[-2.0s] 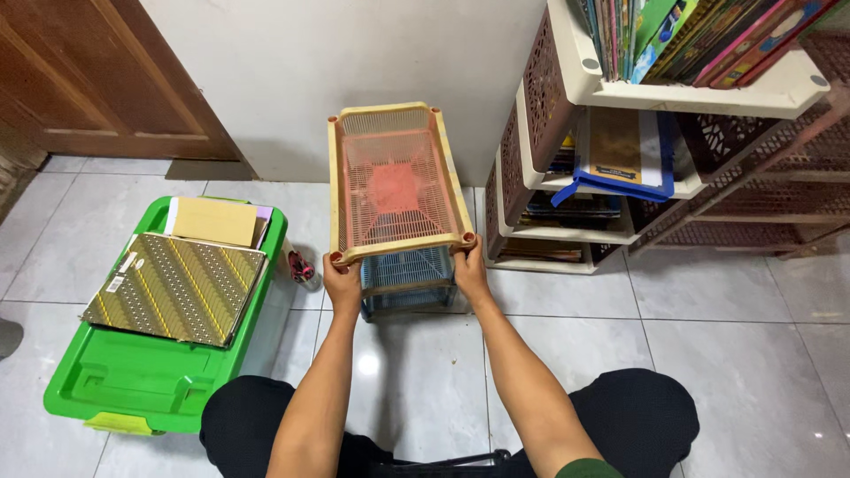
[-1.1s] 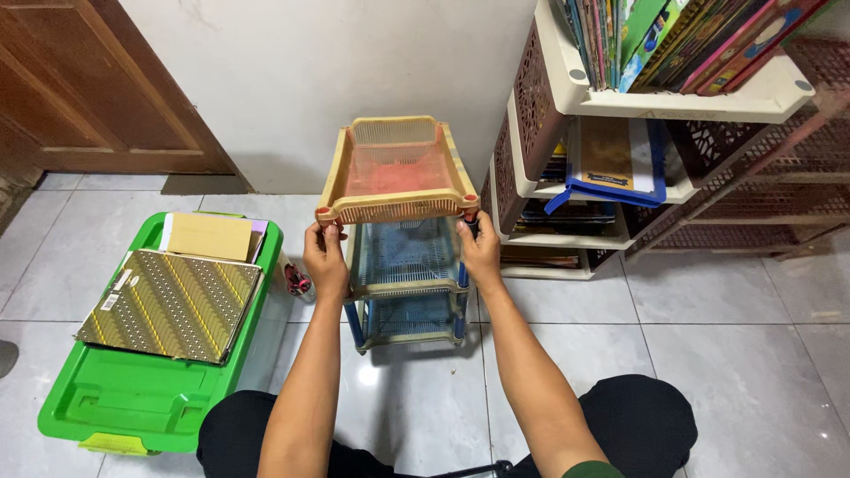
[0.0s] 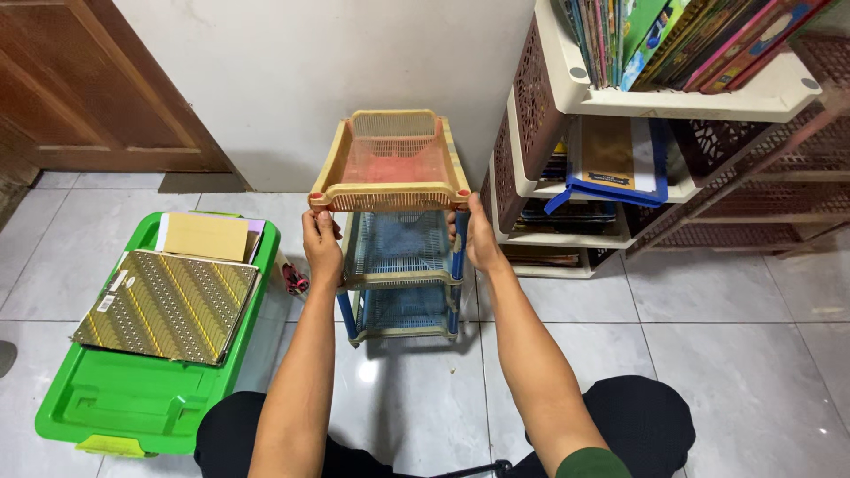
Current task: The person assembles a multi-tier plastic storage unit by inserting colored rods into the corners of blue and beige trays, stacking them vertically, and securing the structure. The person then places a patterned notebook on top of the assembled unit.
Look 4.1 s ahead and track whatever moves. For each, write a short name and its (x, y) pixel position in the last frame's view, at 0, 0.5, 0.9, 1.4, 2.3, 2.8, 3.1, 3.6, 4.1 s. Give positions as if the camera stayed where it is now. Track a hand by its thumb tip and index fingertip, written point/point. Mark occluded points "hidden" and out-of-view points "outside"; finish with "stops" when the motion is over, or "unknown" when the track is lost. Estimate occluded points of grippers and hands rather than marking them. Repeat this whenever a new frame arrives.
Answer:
three-tier plastic storage rack: (396, 218) (399, 217) (400, 220) (401, 220) (404, 222) (407, 215) (407, 214) (398, 208) (391, 200)
left hand: (323, 210)/(330, 215) (327, 219)/(334, 219) (309, 214)/(337, 220) (310, 209)/(340, 221) (328, 221)/(345, 229) (358, 253)/(368, 261) (370, 247)/(375, 262) (374, 234)/(383, 247) (400, 224)/(396, 232)
right hand: (476, 196)/(453, 207) (468, 190)/(454, 218) (470, 191)/(451, 208) (471, 193)/(455, 203) (474, 200)/(459, 207) (487, 211)/(471, 214) (490, 213)/(477, 216) (430, 253)/(453, 244) (433, 240)/(443, 233)

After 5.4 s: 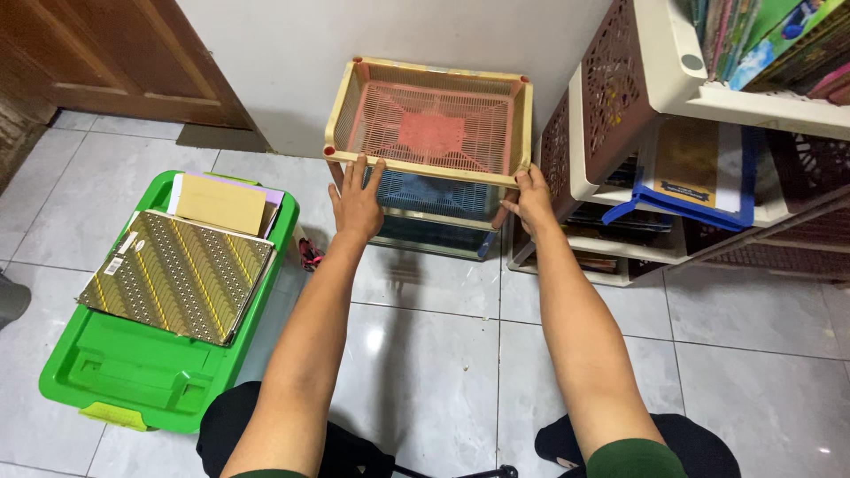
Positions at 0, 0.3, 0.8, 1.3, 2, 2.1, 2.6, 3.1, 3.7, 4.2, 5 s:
three-tier plastic storage rack: (429, 159) (428, 159) (413, 156) (411, 155) (418, 145) (412, 144) stops
stack of notebooks with patterned cover: (177, 276) (177, 276) (177, 276) (177, 276) (177, 276) (177, 276) (177, 276) (177, 276) (196, 263) (199, 263) (190, 272)
left hand: (369, 205)/(381, 162) (369, 202)/(380, 164) (353, 201)/(363, 163) (344, 204)/(360, 164) (345, 195)/(357, 154) (343, 194)/(355, 152) (253, 200)/(251, 179) (228, 250)/(210, 225) (146, 263)/(93, 260) (135, 264)/(78, 270) (114, 267)/(116, 272)
right hand: (521, 171)/(516, 161) (521, 167)/(516, 157) (504, 164)/(497, 157) (504, 163)/(496, 163) (514, 164)/(505, 164) (513, 176)/(506, 174) (381, 223)/(377, 221) (256, 244)/(263, 227) (254, 251)/(267, 225) (240, 253)/(264, 229) (242, 251)/(259, 244)

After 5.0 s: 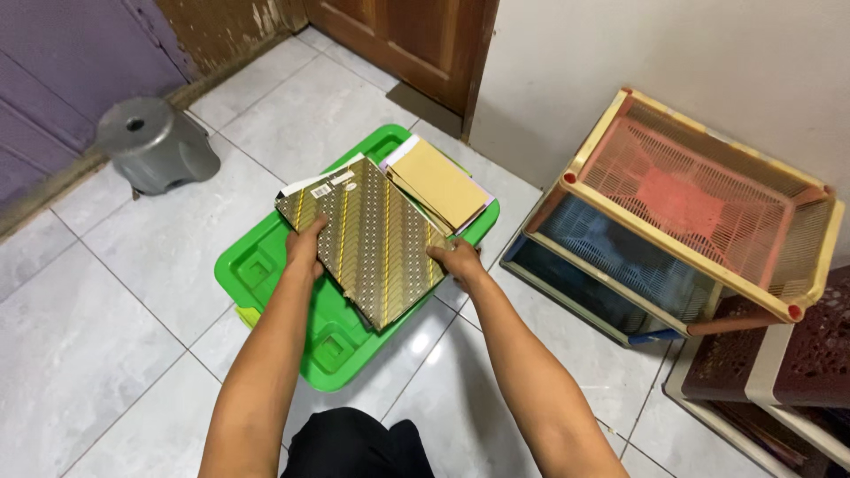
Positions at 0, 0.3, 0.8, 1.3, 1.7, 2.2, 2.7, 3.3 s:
stack of notebooks with patterned cover: (364, 240) (355, 235) (379, 219) (517, 271) (575, 346) (553, 398) (551, 355) (562, 334)
left hand: (324, 214)/(317, 214) (321, 214)/(302, 199) (356, 212)/(337, 174) (505, 254)/(506, 198) (587, 298)/(586, 260) (553, 352)/(547, 348) (515, 303)/(527, 313) (535, 288)/(534, 280)
right hand: (426, 250)/(438, 247) (422, 258)/(433, 254) (439, 279)/(464, 237) (579, 300)/(564, 269) (635, 370)/(627, 346) (619, 394)/(598, 381) (601, 365)/(581, 355) (596, 357)/(585, 347)

